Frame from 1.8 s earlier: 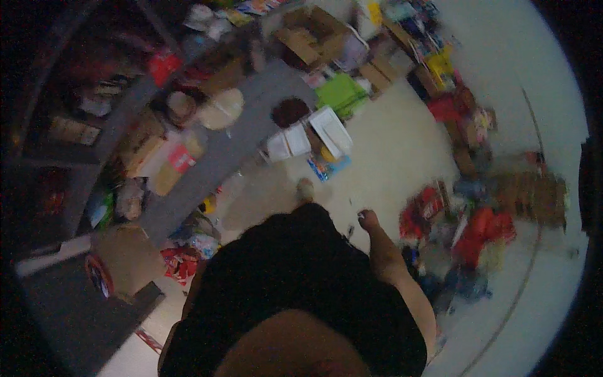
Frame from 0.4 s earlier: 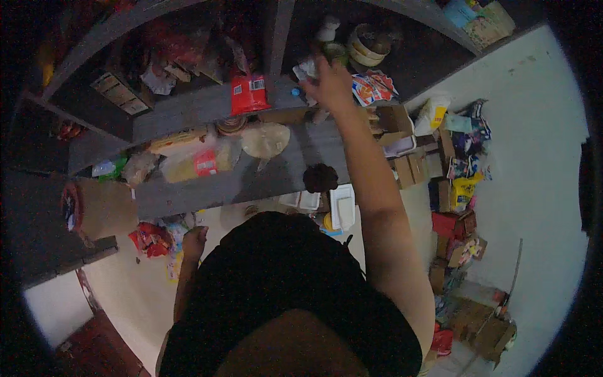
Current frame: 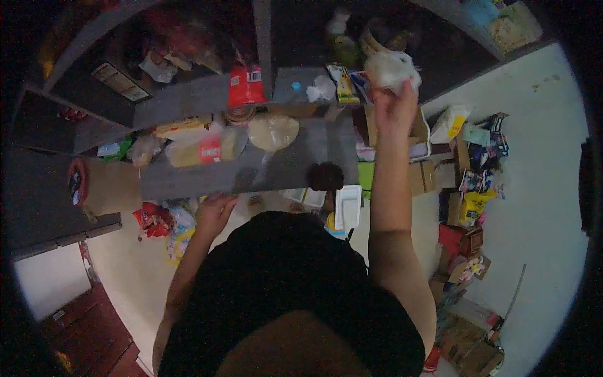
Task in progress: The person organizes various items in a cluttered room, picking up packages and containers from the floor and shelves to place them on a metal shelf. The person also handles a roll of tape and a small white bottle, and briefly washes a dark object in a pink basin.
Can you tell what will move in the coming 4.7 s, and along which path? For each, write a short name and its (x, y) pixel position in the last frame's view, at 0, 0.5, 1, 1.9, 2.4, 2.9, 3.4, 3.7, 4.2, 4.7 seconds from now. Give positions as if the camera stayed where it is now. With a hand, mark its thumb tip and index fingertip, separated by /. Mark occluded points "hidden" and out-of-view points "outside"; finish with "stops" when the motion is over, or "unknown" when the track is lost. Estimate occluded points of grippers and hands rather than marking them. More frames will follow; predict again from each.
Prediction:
crumpled white plastic bag bundle: (391, 71) (415, 181) (405, 175) (396, 178) (387, 177) (361, 168) (334, 152) (326, 152) (339, 169) (385, 169)
clear plastic cup with tissue: (322, 89) (325, 89) (342, 120) (348, 161) (333, 161) (330, 146) (314, 164) (305, 175) (328, 123) (349, 78)
left hand: (235, 203)/(233, 199) (318, 102)/(314, 84) (322, 121)/(328, 122) (337, 156)/(342, 138) (334, 168)/(335, 143) (346, 186)/(343, 149) (304, 149)/(313, 146) (294, 144)/(310, 151) (314, 161)/(319, 151) (350, 84)/(349, 60)
right hand: (404, 78)/(399, 68) (426, 183)/(418, 168) (416, 178)/(406, 160) (412, 181)/(401, 159) (409, 181)/(395, 158) (376, 177)/(369, 158) (362, 157)/(351, 147) (355, 152)/(343, 140) (336, 186)/(347, 153) (392, 178)/(387, 159)

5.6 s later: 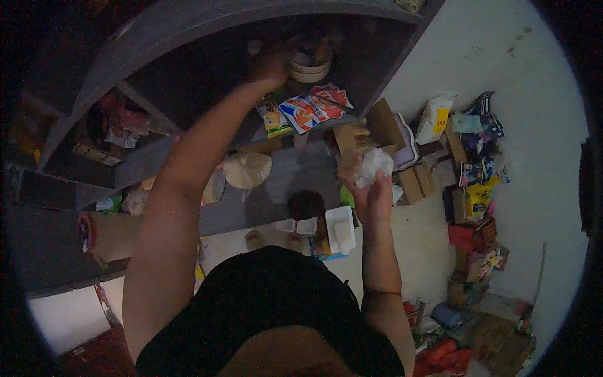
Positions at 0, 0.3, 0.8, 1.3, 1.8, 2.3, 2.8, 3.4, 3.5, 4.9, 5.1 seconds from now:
crumpled white plastic bag bundle: (367, 167) (360, 163) (377, 221) (356, 179) (351, 121) (324, 37) (314, 46) (329, 46) (329, 44) (230, 209) (216, 214)
stack of cream paper bowls: (311, 63) (311, 63) (311, 63) (311, 63) (311, 63) (311, 63) (309, 69) (318, 58) (320, 57) (223, 216) (213, 221)
clear plastic bag with brown contents: (317, 45) (314, 43) (334, 34) (272, 41) (220, 54) (222, 57) (233, 66) (233, 66) (233, 66) hidden hidden
left hand: (289, 62)/(298, 46) (301, 53)/(296, 34) (328, 40)/(320, 25) (267, 32)/(264, 17) (230, 65)/(217, 52) (233, 90)/(230, 71) (304, 55)/(309, 41) (199, 245)/(201, 235) (194, 255)/(194, 246) (205, 237)/(207, 214) (199, 235)/(201, 219)
right hand: (381, 172)/(371, 157) (374, 165)/(358, 151) (386, 222)/(378, 208) (370, 176)/(366, 160) (373, 114)/(358, 101) (315, 38)/(329, 22) (324, 52)/(330, 36) (327, 63)/(327, 61) (327, 63)/(328, 59) (235, 223)/(237, 206) (227, 226)/(225, 212)

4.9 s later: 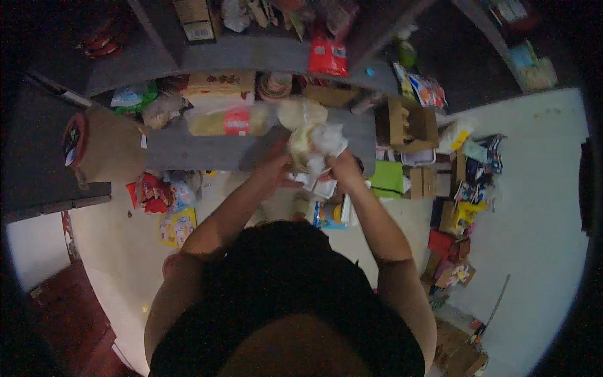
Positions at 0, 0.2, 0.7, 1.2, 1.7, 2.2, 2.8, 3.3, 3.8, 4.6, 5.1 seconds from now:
crumpled white plastic bag bundle: (327, 141) (291, 142) (258, 144) (263, 146) (261, 146) (261, 136) hidden hidden hidden (286, 74) (286, 74)
stack of cream paper bowls: (309, 147) (278, 150) (259, 152) (264, 154) (262, 155) (260, 145) (279, 87) (280, 88) (279, 89) (277, 82) (277, 82)
stack of patterned paper cups: hidden hidden (275, 81) (278, 79) (269, 77) (280, 77) (335, 139) (347, 144) (353, 134) (346, 77) (334, 79)
left hand: (299, 161)/(292, 139) (277, 159)/(270, 144) (254, 158)/(246, 146) (258, 155)/(251, 152) (258, 158)/(251, 152) (260, 151)/(251, 140) (271, 74)/(271, 72) (276, 62)/(273, 60) (274, 62)/(270, 60) (283, 130)/(281, 120) (293, 139)/(293, 131)
right hand: (324, 157)/(325, 142) (295, 160)/(293, 145) (277, 135)/(274, 133) (277, 88)/(293, 70) (263, 89)/(280, 67) (277, 89)/(288, 73) (324, 160)/(347, 148) (332, 164)/(356, 155) (344, 150)/(367, 141) (345, 84)/(349, 68) (344, 84)/(342, 70)

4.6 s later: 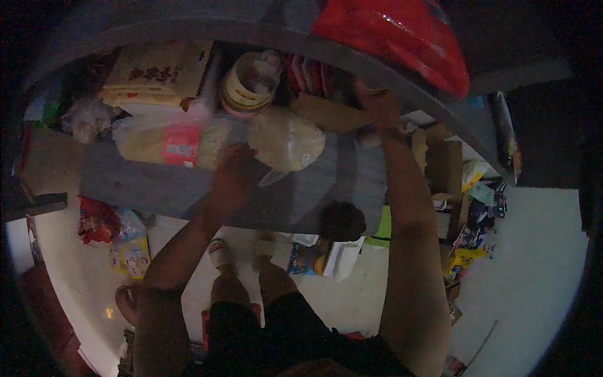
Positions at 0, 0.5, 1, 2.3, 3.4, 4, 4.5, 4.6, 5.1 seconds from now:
stack of patterned paper cups: (370, 90) (348, 91) (350, 91) hidden hidden hidden hidden hidden hidden
metal spoon: hidden hidden hidden hidden hidden (494, 234) (489, 240) (497, 233) (471, 253)
green tape roll: hidden hidden hidden (500, 79) (500, 79) (484, 79) (473, 69) (497, 72) (505, 176)
left hand: (252, 170)/(250, 152) (267, 187)/(269, 174) (223, 209)/(223, 198) (283, 334)/(294, 322) (479, 269)/(472, 253) (479, 92)/(483, 72) (475, 80)/(472, 71) (497, 84)/(496, 75) (476, 281)/(482, 267)
right hand: (361, 100)/(374, 77) (359, 99)/(360, 78) (366, 102)/(363, 84) outside (489, 127)/(487, 126) (491, 255)/(486, 254) (488, 249)/(484, 249) (493, 245)/(490, 243) (483, 245)/(464, 233)

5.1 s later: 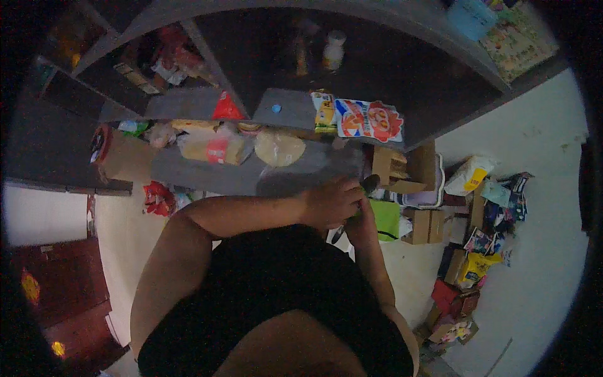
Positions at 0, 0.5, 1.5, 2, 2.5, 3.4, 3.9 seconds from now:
metal spoon: (356, 204) (366, 228) (297, 239) (213, 250) (235, 196) (347, 188) (371, 229)
green tape roll: (363, 139) (374, 212) (286, 203) (206, 220) (224, 213) (329, 200) (376, 217)
small blue bottle cap: (276, 107) (229, 171) (184, 250) hidden hidden hidden hidden
left hand: (346, 219)/(352, 209) (273, 120)/(279, 103) (185, 249)/(184, 247) (151, 225)/(153, 224) (175, 218)/(180, 200) (322, 221)/(334, 192) (324, 139)/(332, 107)
right hand: (363, 196)/(351, 189) (385, 210)/(371, 203) (291, 195)/(287, 190) (204, 213)/(208, 208) (229, 210)/(228, 205) (332, 200)/(329, 190) (374, 224)/(371, 207)

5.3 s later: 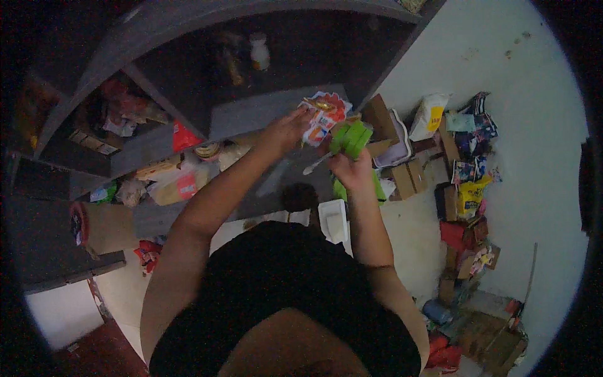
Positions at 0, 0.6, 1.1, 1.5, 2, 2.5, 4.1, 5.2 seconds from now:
clear plastic bag with brown contents: (231, 59) (231, 59) (231, 59) (231, 59) (231, 59) (231, 59) (231, 59) (266, 73)
metal spoon: (320, 161) (323, 170) (282, 190) (262, 203) (257, 187) hidden (245, 196) (245, 196)
green tape roll: (351, 139) (323, 167) (273, 192) (244, 199) (242, 188) (252, 179) (230, 191) (230, 191)
red, white and blue packet: (324, 116) (295, 141) (239, 189) (232, 203) (222, 203) (227, 209) stops
small yellow packet: hidden hidden hidden hidden (211, 205) (171, 263) hidden hidden
white bottle with yellow label: (259, 53) (259, 53) (259, 53) (259, 53) (259, 53) (259, 53) (259, 53) (314, 116)
left hand: (301, 138)/(312, 122) (299, 196)/(308, 172) (263, 216)/(250, 202) (238, 215)/(238, 213) (217, 213)/(218, 212) (171, 261)/(172, 262) (246, 80)/(227, 67) (263, 89)/(249, 76)
right hand: (353, 140)/(341, 130) (328, 165)/(314, 160) (278, 194)/(266, 192) (252, 197)/(247, 198) (246, 186)/(250, 182) (258, 172)/(266, 166) (281, 77)/(292, 56) (317, 115)/(323, 83)

